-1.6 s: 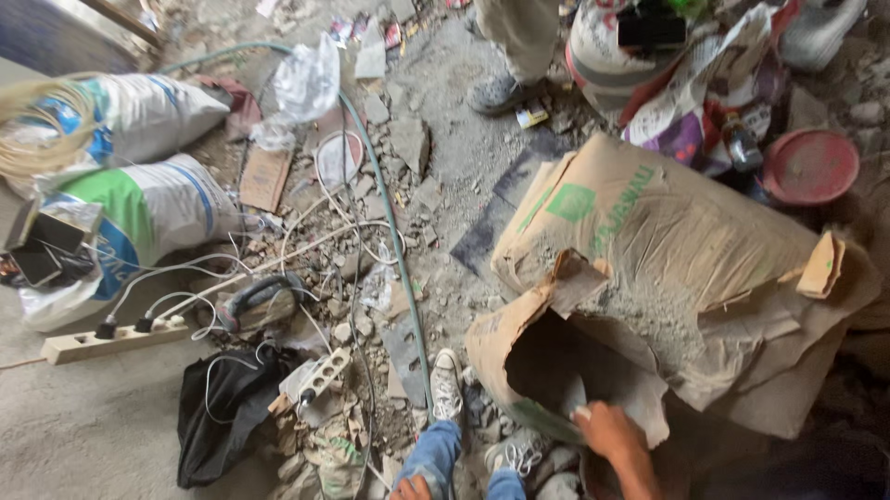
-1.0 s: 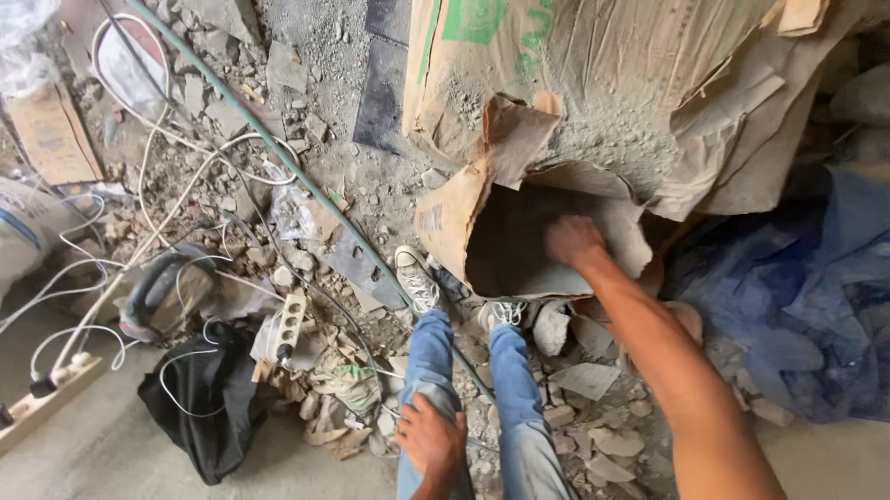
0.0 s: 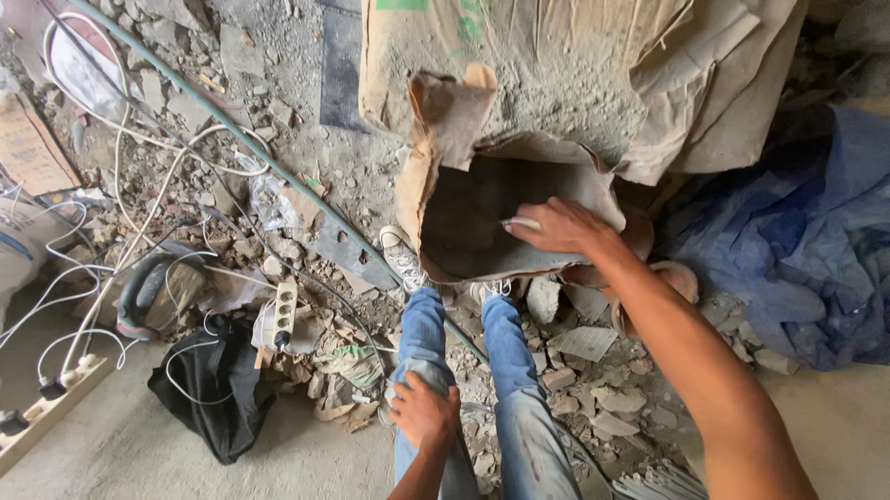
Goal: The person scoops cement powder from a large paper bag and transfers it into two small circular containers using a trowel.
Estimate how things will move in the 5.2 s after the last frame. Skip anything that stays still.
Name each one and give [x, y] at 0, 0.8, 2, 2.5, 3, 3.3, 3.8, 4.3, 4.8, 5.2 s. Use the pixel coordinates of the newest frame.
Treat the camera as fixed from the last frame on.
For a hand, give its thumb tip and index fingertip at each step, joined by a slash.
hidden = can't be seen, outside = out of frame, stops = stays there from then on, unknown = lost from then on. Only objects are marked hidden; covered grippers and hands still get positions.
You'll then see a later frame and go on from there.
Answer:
metal trowel with wooden handle: [506, 225] [639, 278] [702, 281] [542, 178] [539, 203] [531, 208] [552, 221] [645, 312] [615, 281] [693, 291]
open brown paper cement bag: [506, 208] [506, 208] [504, 205] [487, 202] [494, 200] [509, 192] [514, 203] [516, 212] [521, 207] [501, 208]
left hand: [453, 389]/[410, 380] [448, 389]/[404, 377] [430, 268]/[444, 291] [441, 272]/[445, 287] [459, 277]/[453, 293] [460, 275]/[457, 287] [449, 275]/[452, 288] [444, 273]/[452, 280] [442, 271]/[446, 283] [428, 275]/[432, 289]
right hand: [511, 230]/[519, 224] [690, 324]/[683, 320] [702, 337]/[712, 315] [554, 208]/[553, 188] [538, 210]/[545, 210] [533, 215]/[534, 208] [596, 250]/[602, 238] [663, 354]/[661, 347] [609, 296]/[609, 316] [687, 338]/[691, 328]

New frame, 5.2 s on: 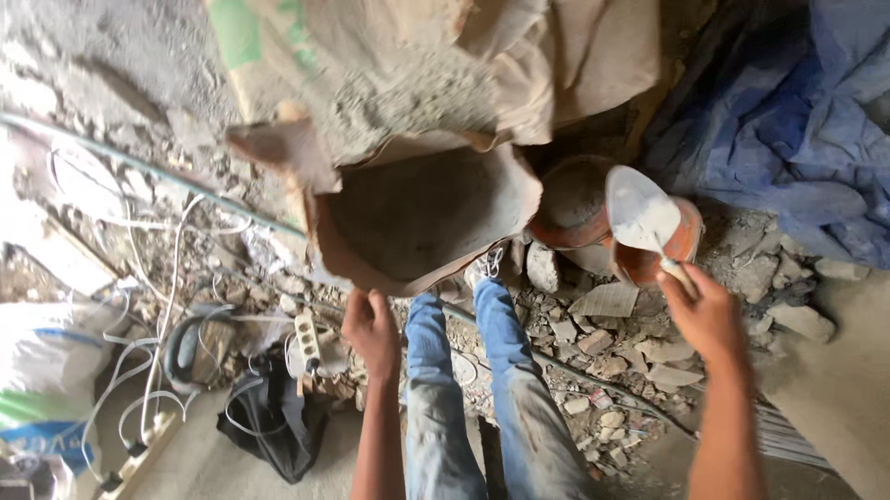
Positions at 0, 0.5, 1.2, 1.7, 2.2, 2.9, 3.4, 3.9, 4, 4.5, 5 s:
metal trowel with wooden handle: [651, 229] [443, 172] [434, 182] [428, 189] [420, 215] [559, 236] [589, 251] [599, 243] [615, 246] [545, 206] [424, 244]
left hand: [369, 294]/[378, 306] [374, 292]/[381, 310] [387, 288]/[386, 308] [387, 284]/[392, 301] [384, 285]/[395, 306] [376, 286]/[390, 298] [370, 288]/[385, 298] [356, 276]/[371, 310] [361, 284]/[375, 315] [388, 299]/[402, 314] [388, 308]/[399, 329]
right hand: [654, 280]/[661, 268] [466, 193]/[469, 188] [433, 182]/[438, 178] [434, 199]/[442, 189] [447, 228]/[444, 215] [602, 281]/[608, 251] [596, 281]/[599, 277] [597, 258]/[605, 261] [614, 266]/[621, 271] [574, 267]/[580, 231] [449, 252]/[460, 249]

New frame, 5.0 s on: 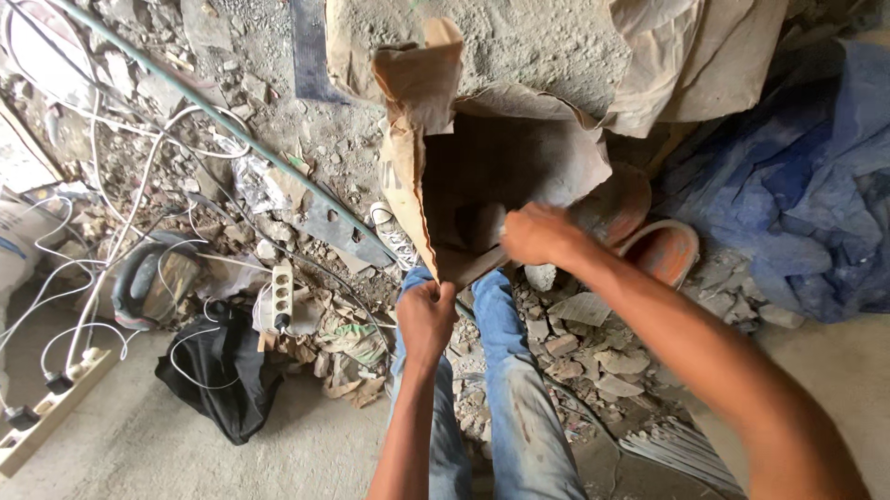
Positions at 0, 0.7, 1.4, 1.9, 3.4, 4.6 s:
metal trowel with wooden handle: [489, 226] [485, 231] [508, 231] [533, 230] [529, 200] [492, 183]
left hand: [446, 284]/[450, 309] [451, 279]/[465, 302] [498, 287]/[510, 305] [510, 264]/[539, 287] [415, 235]/[412, 255] [413, 229]/[416, 245]
right hand: [517, 241]/[525, 239] [488, 222]/[502, 242] [510, 241]/[519, 242] [531, 223]/[547, 240] [534, 228]/[550, 215] [518, 202]/[529, 183]

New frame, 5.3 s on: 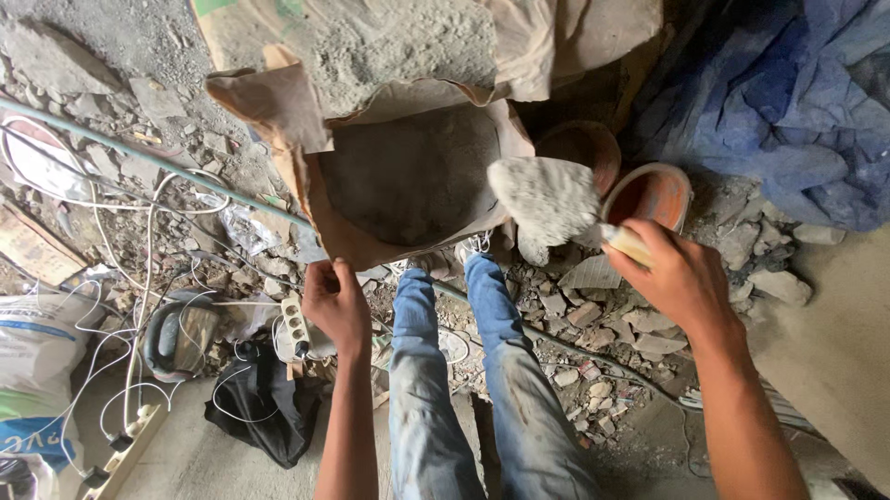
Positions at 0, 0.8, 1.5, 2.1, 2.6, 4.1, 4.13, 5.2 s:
metal trowel with wooden handle: [570, 212] [570, 211] [568, 211] [571, 215] [596, 199] [430, 192] [439, 193] [573, 210]
right hand: [608, 251]/[623, 228] [567, 225]/[571, 235] [565, 225]/[572, 233] [572, 216]/[571, 229] [621, 264]/[633, 238] [488, 208]/[476, 181] [500, 213]/[488, 185] [569, 227]/[580, 218]

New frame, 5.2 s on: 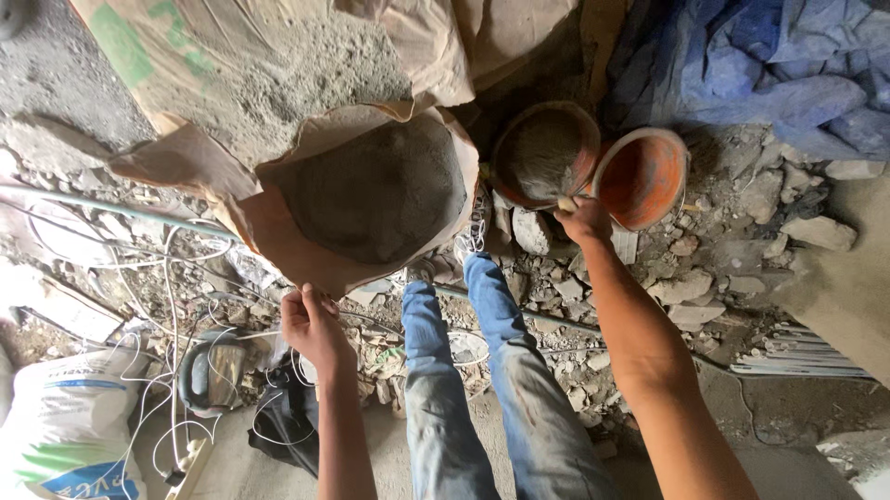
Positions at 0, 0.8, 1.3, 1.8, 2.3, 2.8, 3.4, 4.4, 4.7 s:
metal trowel with wooden handle: [559, 192] [562, 173] [576, 188] [422, 171] [421, 161] [381, 197] [372, 201] [620, 238] [625, 229]
open brown paper cement bag: [359, 194] [360, 192] [354, 190] [346, 189] [330, 192] [341, 191] [347, 189] stops
left hand: [305, 283]/[314, 296] [303, 282]/[312, 290] [295, 285]/[306, 295] [306, 277]/[317, 284] [310, 273]/[319, 284] [341, 269]/[352, 296] [376, 262]/[392, 275] [369, 269]/[380, 280] [365, 267]/[379, 277]
right hand: [556, 210]/[569, 199] [562, 195]/[574, 184] [578, 224]/[586, 216] [467, 200]/[469, 182] [423, 167]/[436, 164] [392, 204]/[398, 194] [419, 218]/[425, 203] [622, 252]/[615, 267] [638, 235]/[625, 238]

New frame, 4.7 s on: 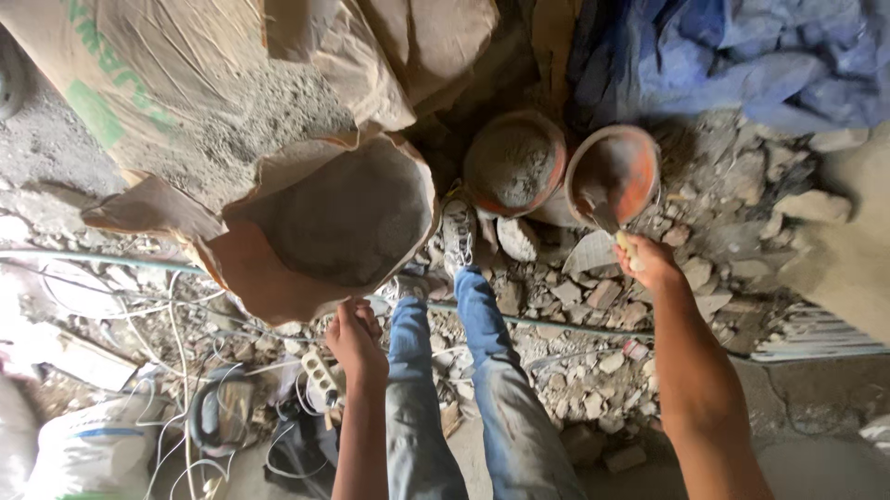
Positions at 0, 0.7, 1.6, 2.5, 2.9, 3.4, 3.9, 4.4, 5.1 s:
metal trowel with wooden handle: [612, 225] [396, 192] hidden [332, 245] [406, 221] [590, 237] [621, 226] [617, 200] [363, 172]
left hand: [348, 298]/[362, 306] [352, 305]/[368, 309] [352, 304]/[377, 308] [356, 307]/[377, 307] [359, 308]/[374, 308] [355, 305]/[373, 311] [354, 310]/[370, 316] [356, 306]/[370, 313] [364, 300]/[380, 303]
right hand: [625, 229]/[613, 234] [448, 240]/[454, 211] [367, 214]/[371, 212] [371, 250]/[366, 237] [456, 256]/[453, 228] [591, 279]/[594, 276] [628, 235]/[622, 236] [634, 254]/[626, 241] [383, 185]/[387, 181]

